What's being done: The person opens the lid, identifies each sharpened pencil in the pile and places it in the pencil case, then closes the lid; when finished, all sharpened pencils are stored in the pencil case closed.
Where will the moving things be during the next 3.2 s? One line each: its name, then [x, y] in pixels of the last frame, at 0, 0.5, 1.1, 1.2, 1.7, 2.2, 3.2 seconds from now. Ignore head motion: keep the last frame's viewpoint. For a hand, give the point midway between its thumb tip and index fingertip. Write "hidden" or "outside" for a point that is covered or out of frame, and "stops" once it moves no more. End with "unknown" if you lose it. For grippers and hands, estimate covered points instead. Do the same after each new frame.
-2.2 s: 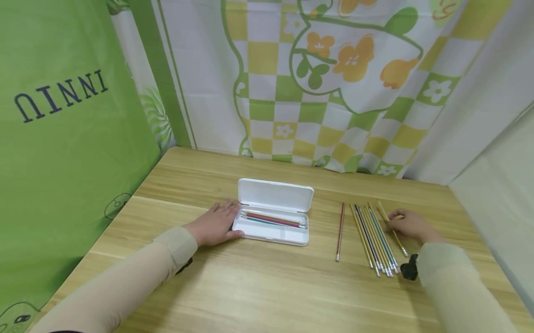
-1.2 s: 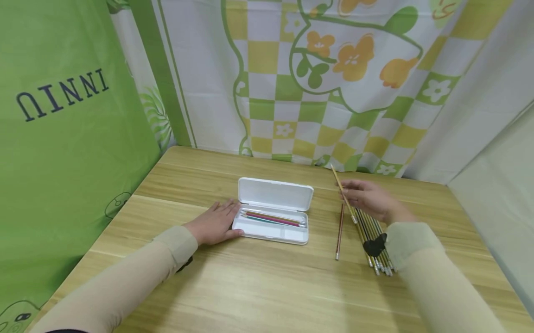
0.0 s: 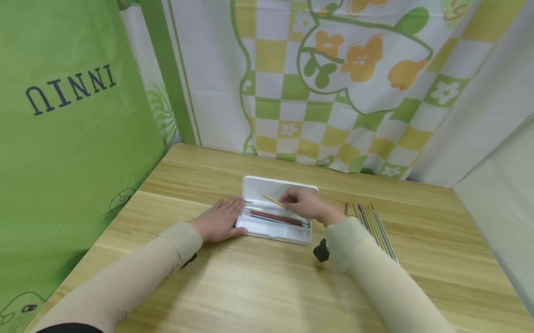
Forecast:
yellow pencil: [283, 206] [276, 210] [270, 213] [270, 214] [276, 212] stops
right hand: [285, 205] [280, 211] [280, 217] [279, 217] [283, 212] [314, 220] [374, 213]

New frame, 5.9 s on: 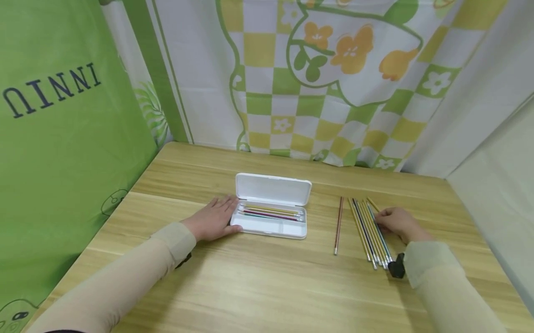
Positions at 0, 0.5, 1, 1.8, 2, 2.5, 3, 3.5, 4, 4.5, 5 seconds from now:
teal pencil: [379, 232] [380, 235] [368, 222] [346, 201] [337, 201] [296, 191] [274, 200] [267, 203] [262, 208] [270, 210] [270, 210]
yellow pencil: hidden [377, 209] [392, 226] stops

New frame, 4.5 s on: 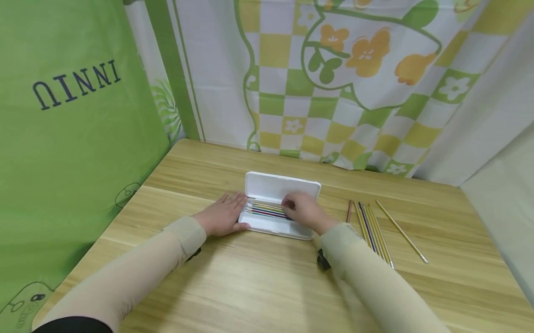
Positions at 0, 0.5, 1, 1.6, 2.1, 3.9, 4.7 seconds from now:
bunch of yellow pencils: [380, 235] [380, 235] [380, 235] [383, 243] [386, 247] [388, 243] [388, 243]
right hand: [287, 208] [318, 208] [352, 204] [371, 212] [376, 219] [372, 223] [365, 226]

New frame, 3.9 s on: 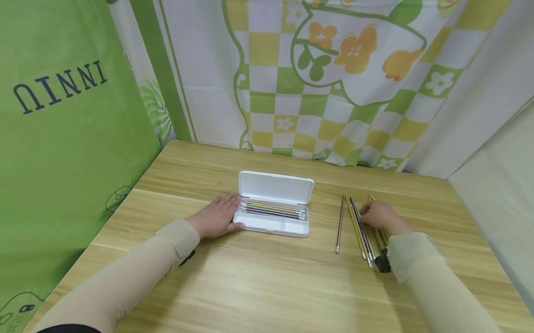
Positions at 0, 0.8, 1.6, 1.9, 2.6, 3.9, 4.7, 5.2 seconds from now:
yellow pencil: [365, 231] [360, 232] [358, 215] [353, 206] [317, 192] [277, 202] [265, 206] [270, 211]
right hand: [365, 217] [358, 220] [355, 199] [346, 191] [312, 184] [272, 199] [272, 211] [276, 209]

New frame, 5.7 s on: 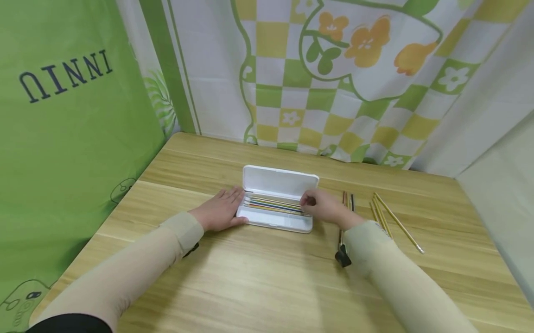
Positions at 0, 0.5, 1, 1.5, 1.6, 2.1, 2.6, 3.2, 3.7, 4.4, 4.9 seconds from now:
dark navy pencil: [353, 203] [353, 203] [358, 227] [365, 228] [365, 229] [369, 232] stops
right hand: [305, 206] [336, 198] [350, 207] [362, 212] unknown

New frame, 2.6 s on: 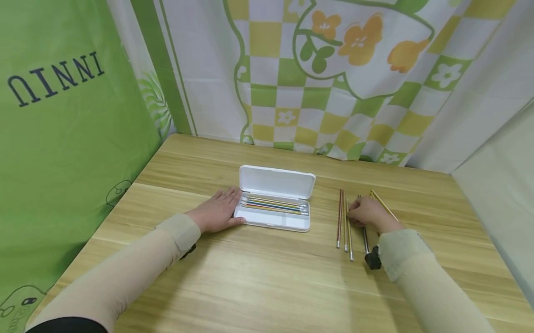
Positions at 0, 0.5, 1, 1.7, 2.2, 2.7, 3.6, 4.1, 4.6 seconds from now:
yellow pencil: [350, 229] [348, 225] [345, 223] [348, 229] [351, 215] [338, 193] [286, 189] [275, 196] [269, 201]
right hand: [353, 215] [351, 214] [350, 215] [350, 215] [350, 199] [335, 180] [281, 182] [271, 191] [270, 199]

